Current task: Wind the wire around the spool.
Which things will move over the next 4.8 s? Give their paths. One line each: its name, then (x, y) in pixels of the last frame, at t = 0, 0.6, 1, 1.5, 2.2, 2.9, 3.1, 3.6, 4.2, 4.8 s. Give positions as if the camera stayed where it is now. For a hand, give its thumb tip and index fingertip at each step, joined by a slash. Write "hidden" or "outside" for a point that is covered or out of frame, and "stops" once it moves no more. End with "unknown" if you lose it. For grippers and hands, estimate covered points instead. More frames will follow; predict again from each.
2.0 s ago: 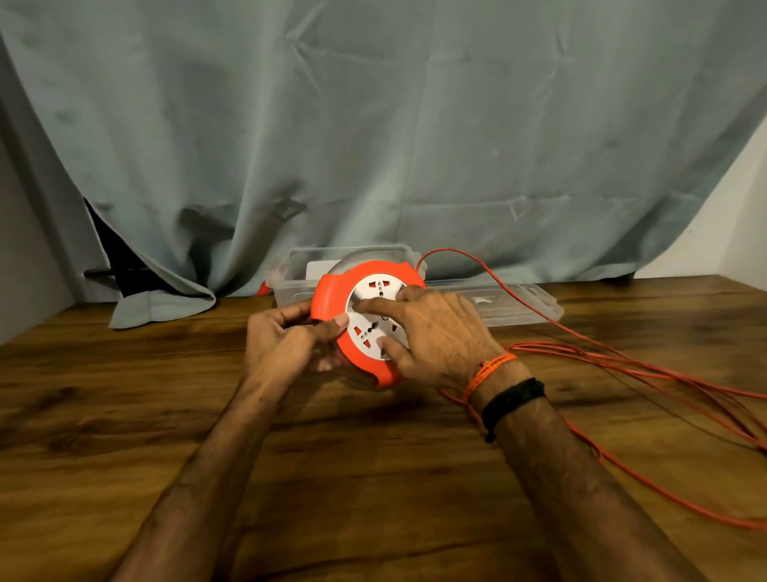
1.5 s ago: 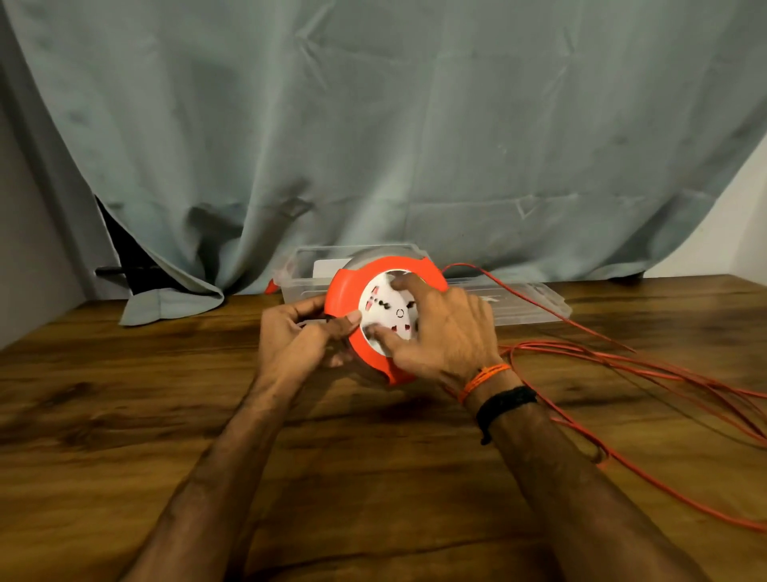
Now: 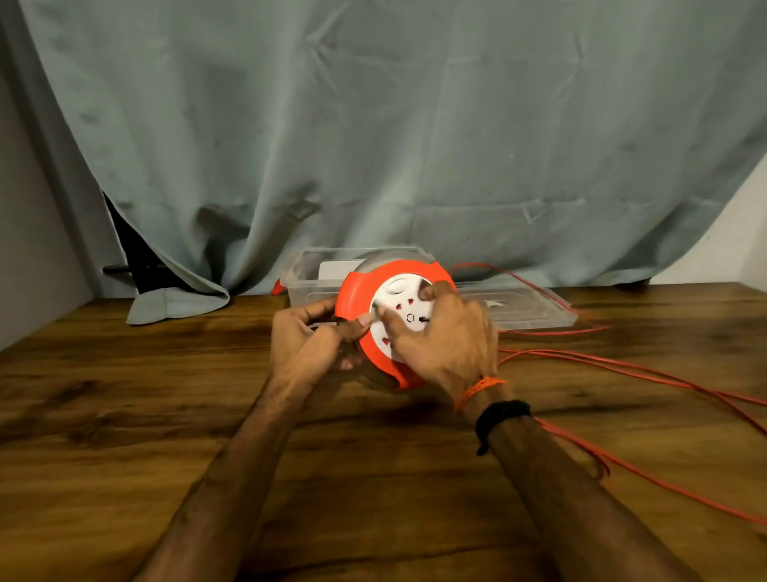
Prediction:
orange and white extension reel: (398, 318) (383, 314) (386, 317) (397, 317) (383, 315) (396, 320) (405, 322) (388, 315) (390, 318) (398, 320)
left hand: (372, 319)/(362, 302) (357, 314)/(346, 301) (365, 318)/(353, 303) (371, 318)/(361, 302) (358, 314)/(349, 299) (371, 320)/(359, 303) (379, 321)/(366, 305) (363, 316)/(350, 303) (366, 318)/(356, 301) (374, 321)/(359, 303)
right hand: (387, 307)/(422, 290) (384, 318)/(403, 280) (390, 339)/(373, 284) (396, 317)/(421, 328) (384, 330)/(392, 285) (378, 318)/(404, 281) (411, 303)/(423, 344) (390, 316)/(412, 282) (389, 334)/(371, 278) (409, 285)/(424, 303)

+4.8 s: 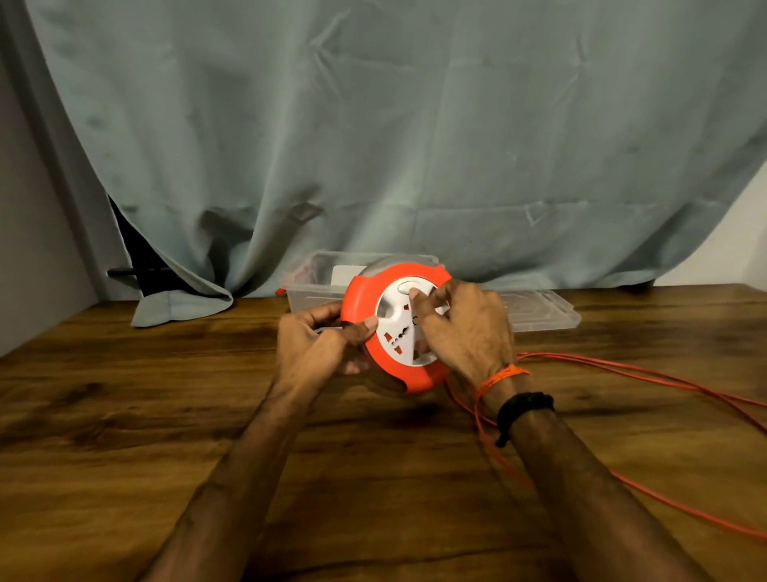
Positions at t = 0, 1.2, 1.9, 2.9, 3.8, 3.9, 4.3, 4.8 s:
right hand: (413, 288)/(428, 305) (412, 341)/(384, 301) (391, 317)/(418, 348) (396, 340)/(375, 281) (410, 298)/(419, 339) (396, 291)/(416, 316) (395, 334)/(400, 278) (397, 338)/(380, 282)

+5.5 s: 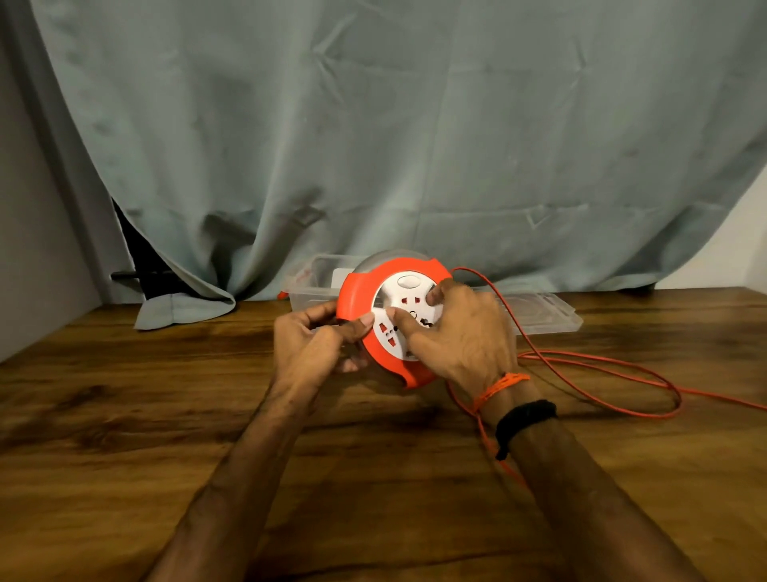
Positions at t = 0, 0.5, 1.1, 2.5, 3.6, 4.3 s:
orange power cord with plug: (593, 364) (590, 365) (591, 366) (576, 364) stops
right hand: (392, 303)/(429, 293) (401, 340)/(375, 288) (389, 309)/(425, 301) (396, 340)/(391, 281) (392, 345)/(390, 290) (402, 326)/(414, 336)

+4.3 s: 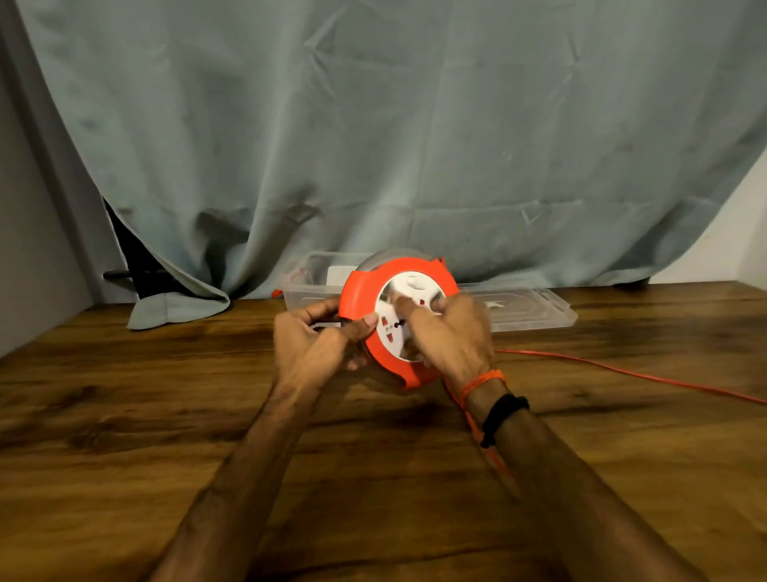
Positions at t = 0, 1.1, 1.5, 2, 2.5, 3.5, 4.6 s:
left hand: (378, 319)/(361, 301) (373, 322)/(361, 304) (374, 319)/(359, 301) (371, 318)/(358, 302) (370, 319)/(355, 301) (369, 314)/(350, 298) (386, 306)/(347, 277)
right hand: (397, 323)/(409, 333) (392, 338)/(380, 278) (391, 330)/(413, 332) (390, 306)/(423, 285) (396, 341)/(376, 280) (384, 311)/(413, 288) (385, 299)/(413, 283)

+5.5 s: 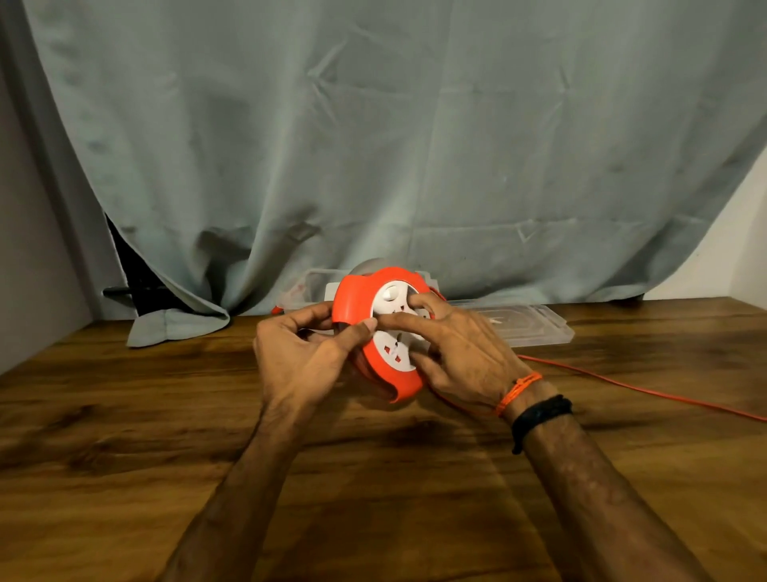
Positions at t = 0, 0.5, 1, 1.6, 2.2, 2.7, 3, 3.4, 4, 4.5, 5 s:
orange and white extension reel: (385, 329) (393, 325) (382, 323) (389, 329) (381, 328) (384, 331) (391, 335) (389, 331) (387, 332) (398, 337) (385, 331)
orange power cord with plug: (575, 370) (574, 359) (577, 360) (580, 358) (577, 367) (574, 366) (586, 337) (584, 351) (579, 358) (587, 300) (573, 349)
left hand: (370, 322)/(343, 301) (386, 323)/(349, 298) (370, 319)/(341, 295) (382, 324)/(353, 301) (369, 322)/(341, 301) (371, 328)/(345, 305) (385, 330)/(354, 305) (378, 328)/(350, 303) (374, 328)/(350, 306) (389, 333)/(360, 305) (373, 326)/(345, 304)
right hand: (410, 354)/(374, 313) (389, 301)/(416, 302) (405, 351)/(391, 292) (380, 328)/(404, 292) (391, 334)/(402, 292) (391, 354)/(381, 296) (389, 317)/(408, 322) (406, 299)/(419, 333) (386, 352)/(384, 291) (405, 302)/(409, 333) (395, 329)/(411, 300)

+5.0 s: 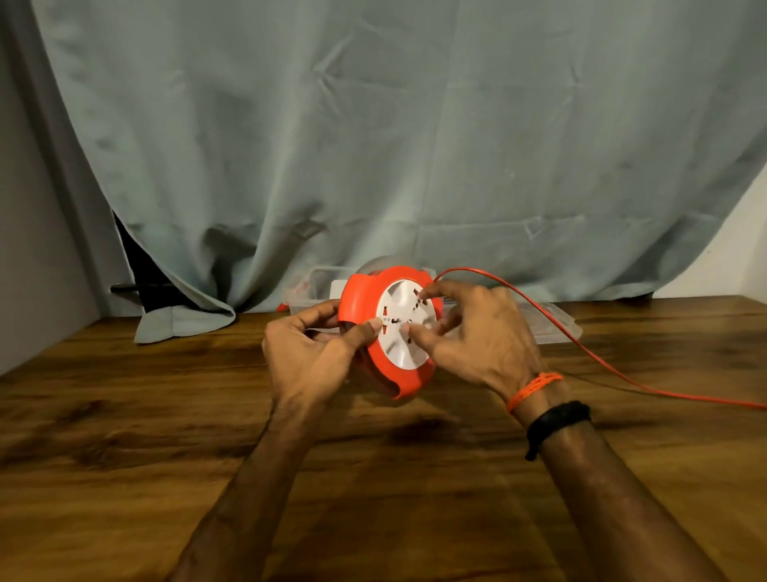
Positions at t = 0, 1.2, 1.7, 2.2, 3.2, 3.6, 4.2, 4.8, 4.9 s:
orange power cord with plug: (584, 347) (579, 345) (570, 343) (577, 353) (557, 333) (564, 323) (563, 323) (497, 292) (495, 293)
left hand: (380, 322)/(352, 300) (387, 326)/(360, 301) (374, 321)/(348, 300) (390, 328)/(363, 303) (378, 321)/(355, 298) (383, 324)/(363, 304) (382, 328)/(363, 303) (399, 327)/(364, 298) (391, 325)/(357, 299)
right hand: (403, 325)/(418, 297) (410, 306)/(413, 328) (400, 350)/(405, 290) (395, 349)/(397, 294) (400, 327)/(419, 293) (396, 357)/(386, 292) (396, 355)/(392, 296) (413, 297)/(415, 333) (407, 295)/(412, 335)

